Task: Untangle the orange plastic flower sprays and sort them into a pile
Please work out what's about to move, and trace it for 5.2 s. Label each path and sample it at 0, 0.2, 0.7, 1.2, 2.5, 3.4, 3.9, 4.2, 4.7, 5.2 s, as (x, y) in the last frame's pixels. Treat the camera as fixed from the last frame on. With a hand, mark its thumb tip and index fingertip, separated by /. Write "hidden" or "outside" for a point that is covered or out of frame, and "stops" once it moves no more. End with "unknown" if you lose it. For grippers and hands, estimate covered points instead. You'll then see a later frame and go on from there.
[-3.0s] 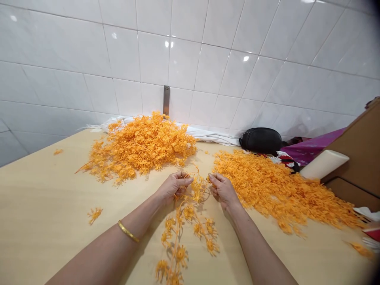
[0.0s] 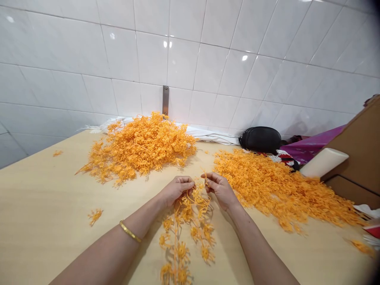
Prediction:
left hand: (198, 183)/(194, 189) (197, 180)/(193, 186) (197, 179)/(194, 186) (191, 177)/(190, 183) (198, 184)/(191, 183) (197, 193)/(196, 187) (203, 190)/(201, 188) (197, 183)/(193, 184) (198, 186)/(193, 186) (204, 195)/(195, 192)
right hand: (204, 180)/(203, 178) (210, 173)/(208, 181) (205, 175)/(208, 182) (233, 170)/(233, 177) (208, 174)/(209, 179) (194, 184)/(195, 176) (197, 181)/(195, 181) (201, 179)/(200, 183) (195, 183)/(193, 181) (203, 176)/(208, 185)

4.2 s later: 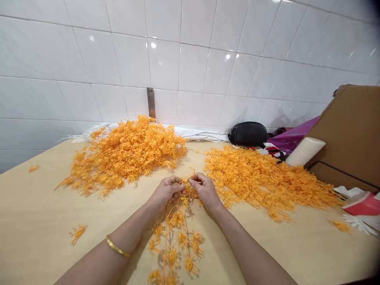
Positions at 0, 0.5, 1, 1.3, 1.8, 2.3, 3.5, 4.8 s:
left hand: (187, 184)/(183, 186) (187, 187)/(183, 188) (194, 197)/(185, 194) (188, 183)/(181, 185) (189, 193)/(186, 189) (193, 188)/(193, 190) (193, 190)/(192, 191) (195, 193)/(194, 190)
right hand: (190, 180)/(190, 184) (184, 185)/(183, 183) (193, 177)/(198, 185) (188, 186)/(190, 187) (197, 177)/(199, 183) (200, 171)/(201, 177) (193, 177)/(196, 182) (194, 176)/(198, 182)

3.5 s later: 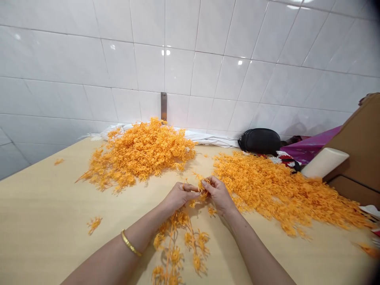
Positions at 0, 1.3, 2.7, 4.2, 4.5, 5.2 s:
orange plastic flower spray: (180, 234) (183, 236) (184, 233) (175, 239) (174, 240) (179, 241)
right hand: (202, 180)/(205, 186) (203, 180)/(207, 185) (210, 182)/(211, 176) (213, 173)/(213, 183) unknown

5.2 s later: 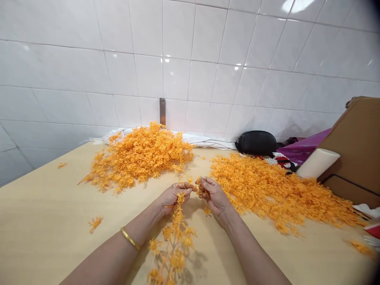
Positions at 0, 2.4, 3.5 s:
orange plastic flower spray: (175, 237) (196, 235) (190, 231)
left hand: (193, 191)/(194, 189) (192, 187)/(191, 188) (187, 185)/(184, 186)
right hand: (201, 179)/(201, 184) (193, 186)/(193, 187) (201, 203)/(198, 201)

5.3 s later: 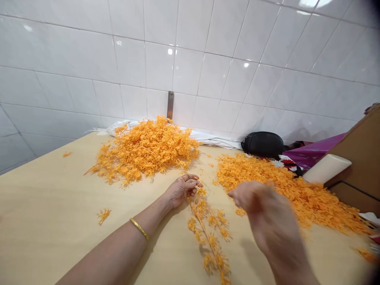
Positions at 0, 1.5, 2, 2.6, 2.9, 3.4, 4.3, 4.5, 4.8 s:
orange plastic flower spray: (208, 228) (205, 227) (203, 229) (202, 235) (198, 233) (200, 232) (202, 233) (199, 232) (199, 231)
left hand: (198, 184)/(197, 179) (199, 179)/(200, 185) (204, 185)/(202, 192) (203, 182)/(202, 193) (199, 181)/(199, 190) (198, 177)/(198, 186) (202, 182)/(201, 190) (202, 184)/(202, 192) (199, 181)/(201, 185)
right hand: (238, 196)/(232, 199) (208, 184)/(211, 186) (214, 175)/(217, 183) (230, 172)/(228, 177) (244, 174)/(242, 173) (217, 179)/(214, 183) (235, 173)/(233, 183) unknown

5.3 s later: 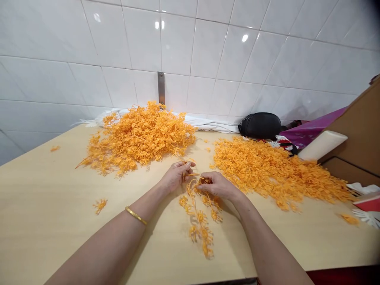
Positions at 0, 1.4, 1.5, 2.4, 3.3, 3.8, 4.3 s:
orange plastic flower spray: (199, 212) (221, 193) (220, 193) (209, 195) (203, 201) stops
left hand: (192, 163)/(194, 165) (205, 172)/(201, 165) (206, 176)/(200, 166) (206, 175)/(200, 181) (199, 172)/(193, 179) stops
right hand: (198, 187)/(204, 188) (219, 164)/(220, 170) (220, 162)/(222, 167) (219, 160)/(222, 167) (215, 163)/(217, 171) (217, 158)/(216, 167) (211, 167)/(214, 167)

